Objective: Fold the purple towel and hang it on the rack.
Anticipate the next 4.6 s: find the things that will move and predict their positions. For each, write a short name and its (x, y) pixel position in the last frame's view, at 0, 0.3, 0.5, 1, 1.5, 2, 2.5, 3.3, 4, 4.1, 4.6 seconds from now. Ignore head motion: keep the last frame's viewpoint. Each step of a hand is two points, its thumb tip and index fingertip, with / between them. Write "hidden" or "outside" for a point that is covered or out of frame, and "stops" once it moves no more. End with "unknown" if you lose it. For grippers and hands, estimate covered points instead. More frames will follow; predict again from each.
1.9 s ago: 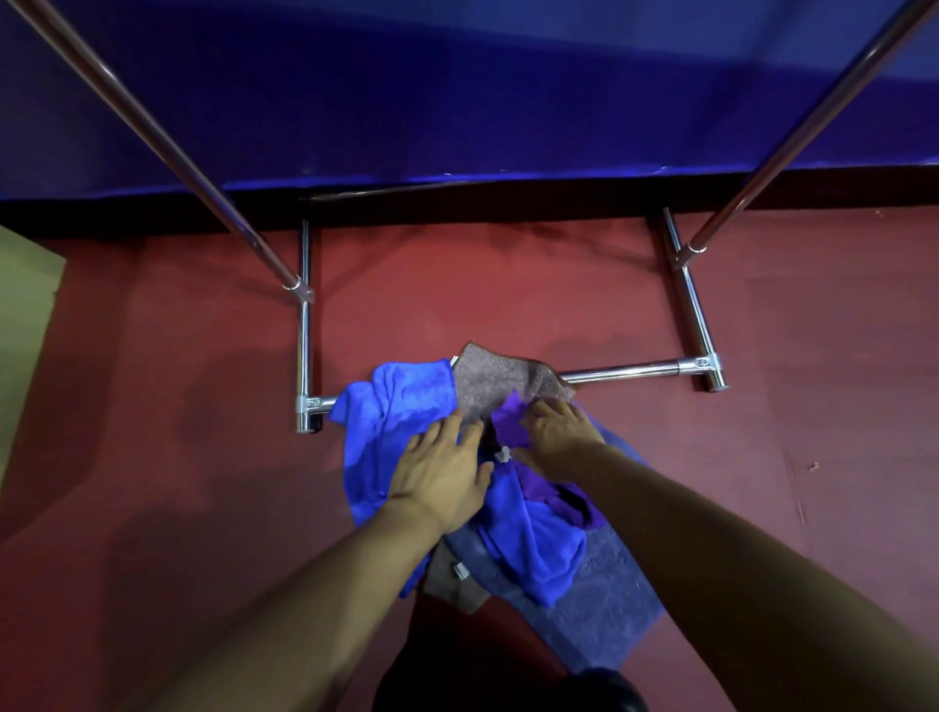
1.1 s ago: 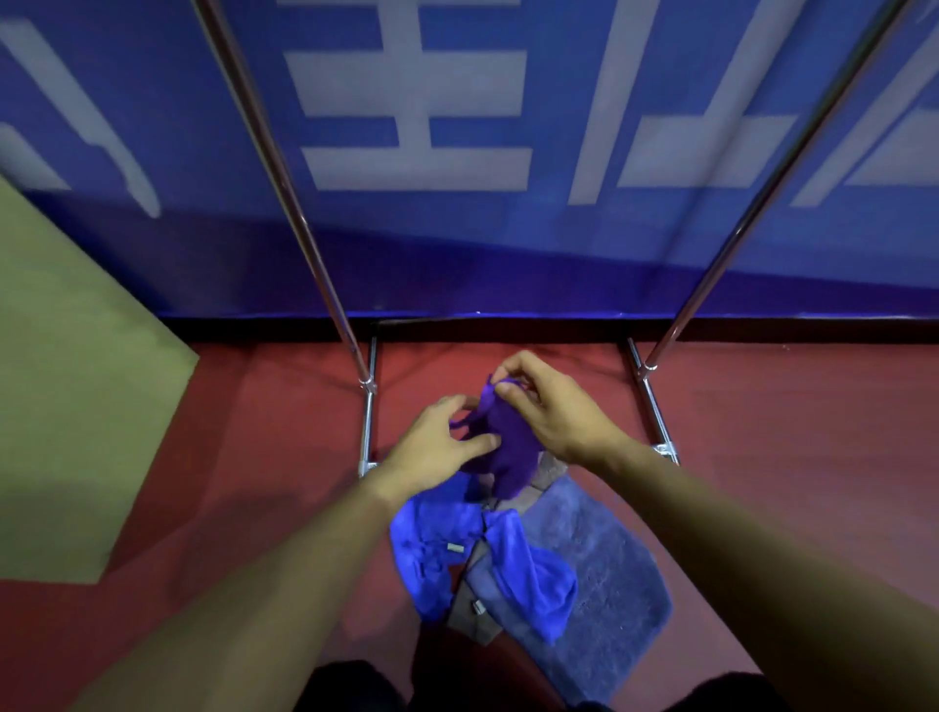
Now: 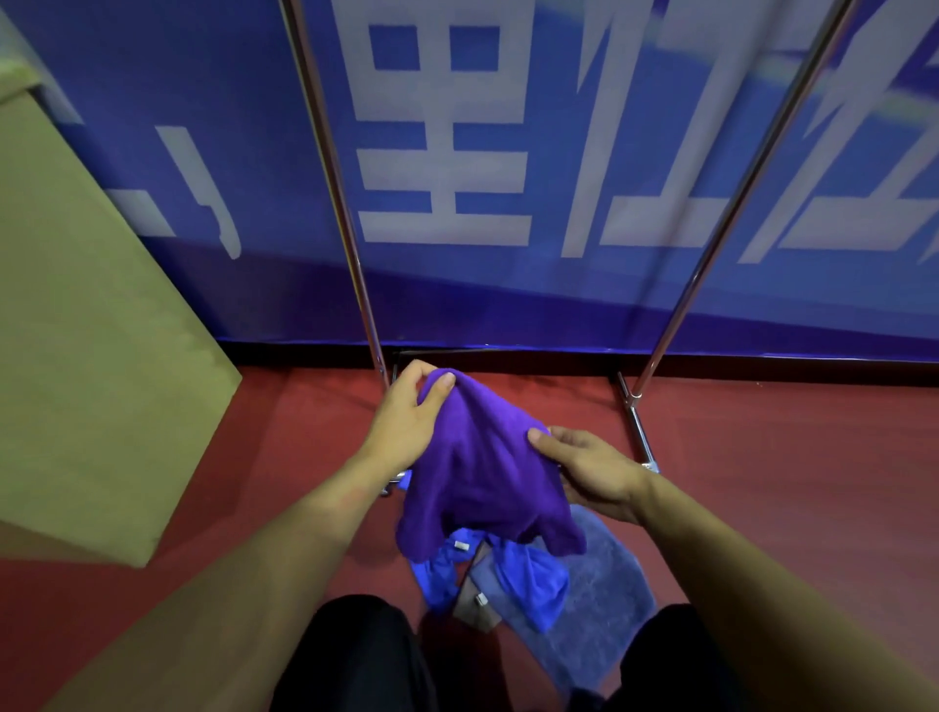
purple towel: (481, 470) (512, 468) (501, 467) (505, 455) (504, 500) (516, 483) (518, 465) (518, 486) stops
left hand: (448, 376)/(444, 389) (448, 401)/(450, 409) (456, 427)/(473, 441) (444, 433)/(463, 438) (440, 459)/(420, 439) (438, 470)/(439, 451) (423, 431)/(418, 423) (439, 457)/(404, 405) (439, 482)/(451, 471) (424, 480)/(447, 476) (434, 474)/(447, 466)
right hand: (518, 438)/(513, 451) (508, 418)/(510, 369) (486, 411)/(471, 382) (537, 430)/(544, 362) (585, 453)/(580, 446) (590, 474)/(593, 451) (608, 445)/(617, 429) (599, 472)/(618, 427) (598, 503)/(598, 490) (606, 506)/(601, 497) (593, 492)/(584, 481)

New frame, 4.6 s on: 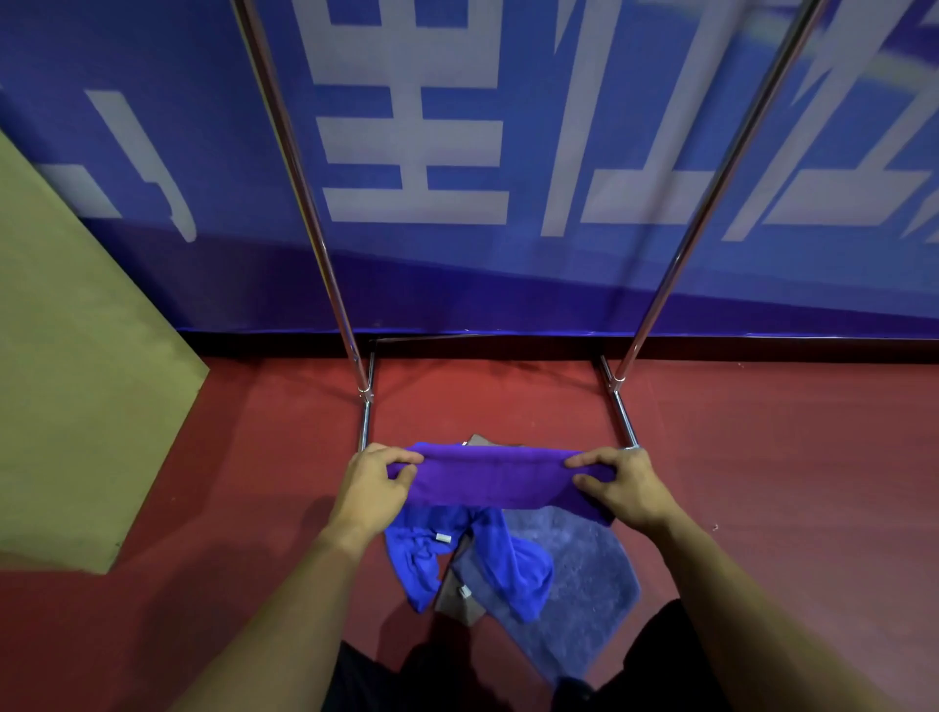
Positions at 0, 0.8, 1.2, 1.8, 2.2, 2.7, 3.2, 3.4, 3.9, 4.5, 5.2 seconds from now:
purple towel: (499, 479) (499, 481) (438, 521) (474, 522) (494, 497) (466, 495) (474, 514) (510, 498) (501, 448) (501, 466) outside
left hand: (408, 468)/(422, 460) (443, 458)/(431, 446) (480, 492)/(475, 483) (481, 453)/(479, 441) (497, 451)/(508, 467) (471, 432)/(477, 453) (477, 439)/(481, 450) (495, 472)/(483, 448) (489, 460)/(473, 461) (497, 440)/(503, 431) outside
right hand: (576, 482)/(567, 470) (569, 497)/(577, 467) (509, 511)/(509, 468) (486, 517)/(495, 514) (520, 456)/(516, 455) (504, 469)/(522, 442) (501, 471)/(514, 470) (517, 456)/(531, 459) (517, 451)/(533, 459) (523, 435)/(513, 435) outside

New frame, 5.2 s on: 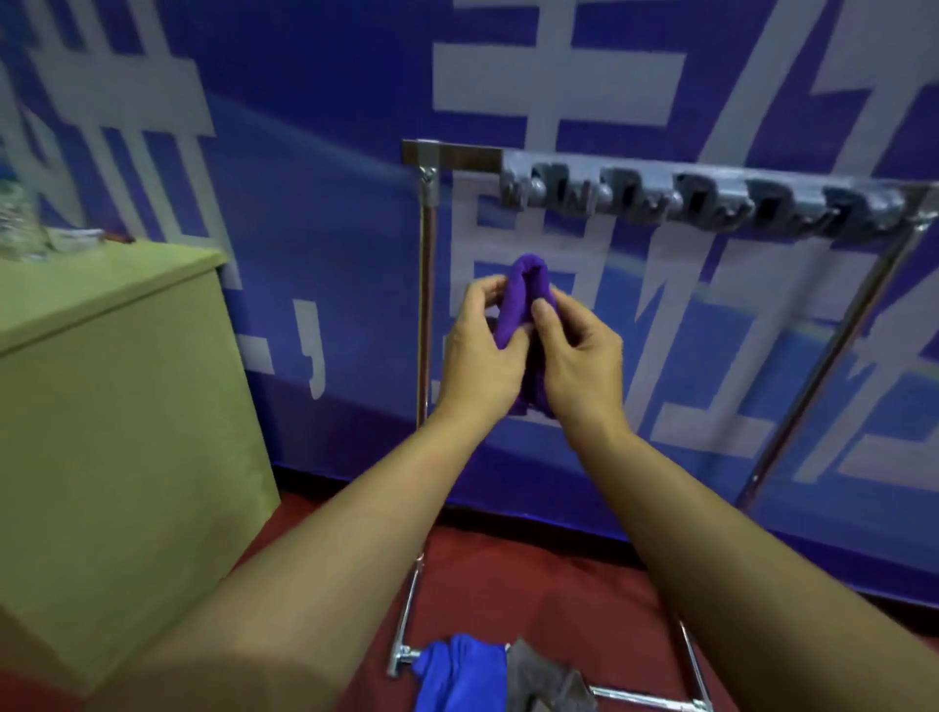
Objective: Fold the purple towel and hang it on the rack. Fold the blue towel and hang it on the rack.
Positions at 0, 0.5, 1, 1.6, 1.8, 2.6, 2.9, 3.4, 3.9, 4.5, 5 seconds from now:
purple towel: (524, 301) (548, 116) (511, 222) (509, 261) stops
bright blue towel: outside outside outside outside outside outside outside outside (527, 678) (528, 653) (513, 690)
left hand: (527, 322)/(512, 285) (461, 146)/(487, 105) (470, 253)/(494, 231) (442, 288)/(436, 269) (464, 429)/(466, 419) outside outside outside (543, 643)/(536, 656) (517, 540)/(522, 546) (479, 589)/(482, 582)
right hand: (541, 307)/(529, 289) (587, 114)/(580, 87) (545, 197)/(530, 190) (576, 271)/(575, 259) (574, 409)/(572, 399) outside outside outside (544, 666)/(561, 636) (613, 599)/(553, 619) (547, 642)/(514, 645)

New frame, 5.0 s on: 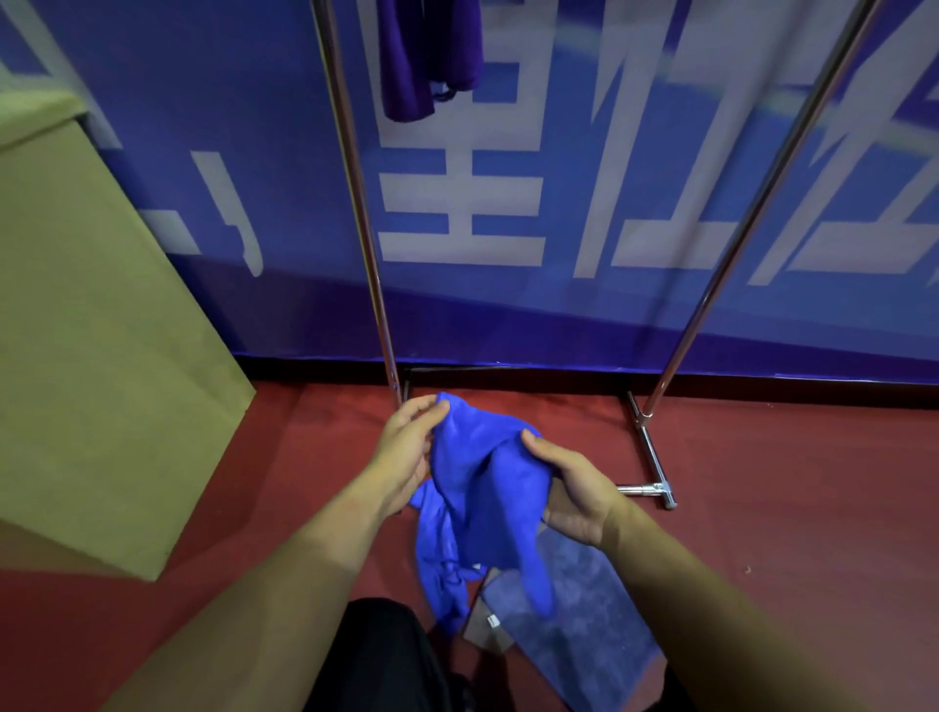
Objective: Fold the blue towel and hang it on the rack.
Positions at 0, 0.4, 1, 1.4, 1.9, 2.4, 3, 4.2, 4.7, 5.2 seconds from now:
bright blue towel: (491, 484) (493, 470) (504, 481) (504, 452) (502, 446) (499, 450) (493, 437) (518, 379) (513, 400) (518, 445)
left hand: (449, 409)/(452, 404) (477, 426)/(476, 415) (497, 434)/(497, 408) (424, 431)/(445, 411) (392, 427)/(402, 408) (378, 417)/(378, 393) (367, 413)/(369, 383) (355, 321)/(361, 295) (379, 373)/(353, 322) (369, 387)/(370, 356)
right hand: (517, 437)/(487, 447) (510, 441)/(538, 423) (493, 444)/(500, 448) (579, 431)/(571, 417) (601, 416)/(591, 400) (634, 431)/(622, 391) (648, 427)/(626, 398) (690, 317)/(684, 309) (641, 377)/(664, 325) (636, 396)/(643, 374)

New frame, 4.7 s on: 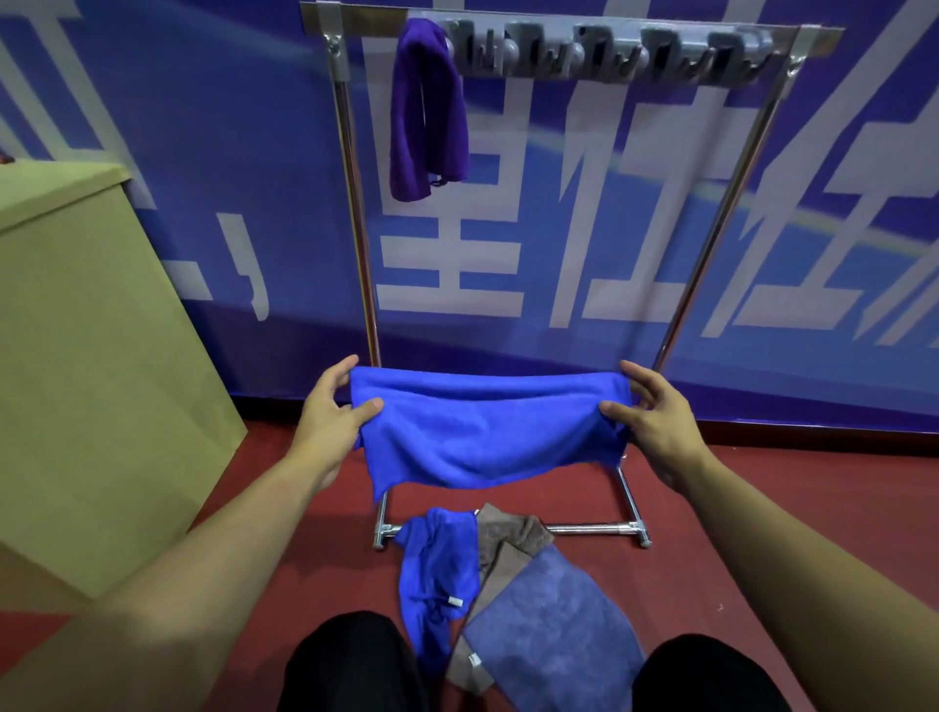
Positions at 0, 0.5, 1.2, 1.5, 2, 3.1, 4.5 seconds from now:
bright blue towel: (491, 426) (496, 465) (496, 453) (499, 457) (495, 461) (435, 482) (459, 455)
left hand: (377, 402)/(357, 358) (368, 414)/(370, 387) (371, 438)/(378, 415) (353, 451)/(388, 456) (393, 458)/(383, 444) (447, 430)/(445, 423) (440, 391)/(479, 421)
right hand: (600, 408)/(618, 364) (597, 425)/(603, 406) (598, 439)/(598, 431) (614, 437)/(599, 440) (589, 451)/(601, 439) (551, 483)/(568, 469) (489, 385)/(486, 399)

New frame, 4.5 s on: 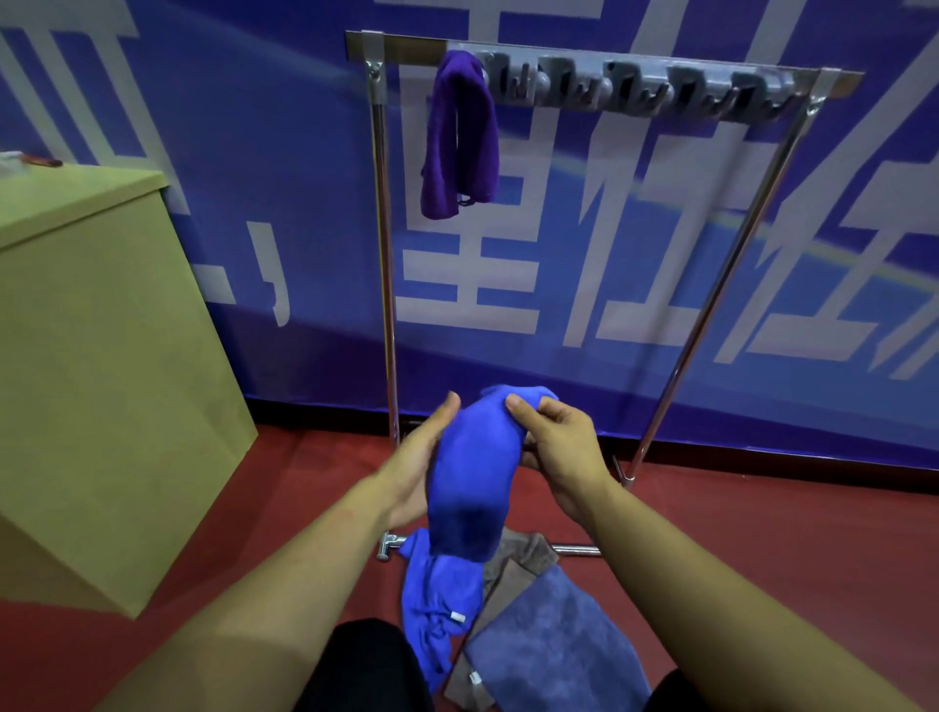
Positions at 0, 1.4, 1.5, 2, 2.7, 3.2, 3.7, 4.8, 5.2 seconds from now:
bright blue towel: (477, 467) (508, 447) (507, 442) (523, 392) (559, 172) (535, 85) (544, 49) (518, 150) (520, 149)
left hand: (461, 403)/(496, 435) (517, 421)/(501, 409) (510, 405)/(496, 399) (508, 319)/(500, 351) (536, 129)/(524, 142) (501, 33)/(492, 27) outside (503, 136)/(517, 104) (473, 266)/(474, 253)
right hand: (509, 400)/(504, 414) (516, 368)/(521, 384) (517, 356)/(522, 372) (523, 306)/(537, 314) (589, 117)/(588, 158) (562, 21)/(564, 63) (585, 4)/outside (544, 68)/(537, 74) (569, 226)/(557, 234)

